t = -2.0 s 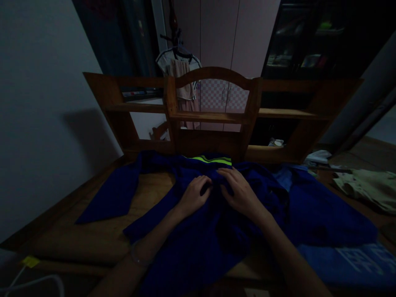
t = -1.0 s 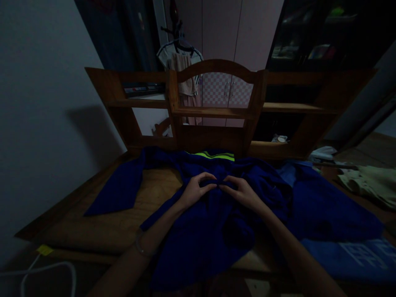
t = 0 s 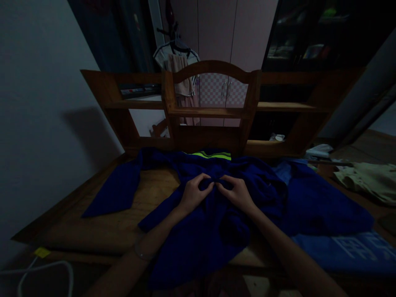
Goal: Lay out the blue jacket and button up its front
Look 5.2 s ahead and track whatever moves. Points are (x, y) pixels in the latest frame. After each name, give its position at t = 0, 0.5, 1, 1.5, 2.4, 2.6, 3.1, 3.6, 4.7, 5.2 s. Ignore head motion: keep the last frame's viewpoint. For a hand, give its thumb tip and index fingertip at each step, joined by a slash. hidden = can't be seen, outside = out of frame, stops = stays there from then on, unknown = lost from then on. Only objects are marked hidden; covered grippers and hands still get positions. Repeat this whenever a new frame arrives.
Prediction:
left hand: (213, 184)/(211, 180) (211, 184)/(211, 181) (209, 183)/(208, 180) (212, 187)/(212, 174) (217, 199)/(217, 188) (218, 200)/(219, 191) (215, 187)/(213, 182) (215, 185)/(212, 182) (212, 182)/(210, 181) (212, 182)/(212, 182)
right hand: (219, 184)/(217, 182) (219, 186)/(213, 181) (219, 186)/(215, 184) (243, 172)/(244, 171) (220, 193)/(217, 189) (221, 195)/(218, 191) (222, 188)/(220, 183) (220, 183)/(220, 179) stops

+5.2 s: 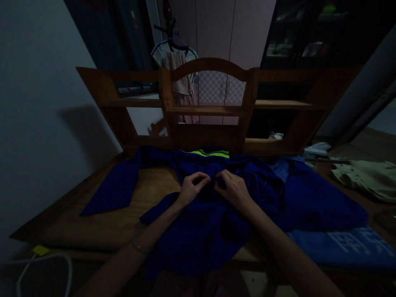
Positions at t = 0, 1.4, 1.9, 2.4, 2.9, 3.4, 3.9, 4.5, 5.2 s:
left hand: (210, 180)/(209, 179) (205, 177)/(209, 175) (206, 179)/(209, 177) (203, 176)/(208, 176) (205, 177)/(206, 176) (208, 179)/(207, 176) (209, 181)/(210, 174) (209, 185)/(213, 173) (192, 170)/(193, 166)
right hand: (217, 182)/(217, 178) (217, 191)/(213, 185) (216, 192)/(208, 180) (216, 191)/(209, 177) (216, 191)/(210, 176) (216, 190)/(210, 181) (219, 188)/(211, 179) (217, 188)/(212, 181) (216, 190)/(218, 188)

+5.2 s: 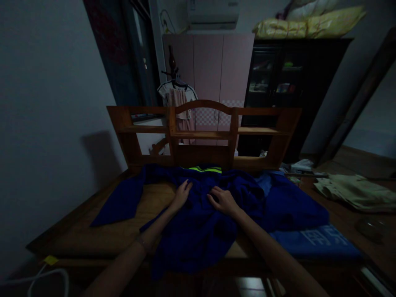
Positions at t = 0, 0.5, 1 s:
blue jacket with neon yellow stripes: (199, 206) (176, 200) (181, 212)
right hand: (210, 197)/(212, 197) (218, 219)/(214, 212) (235, 223)/(223, 205)

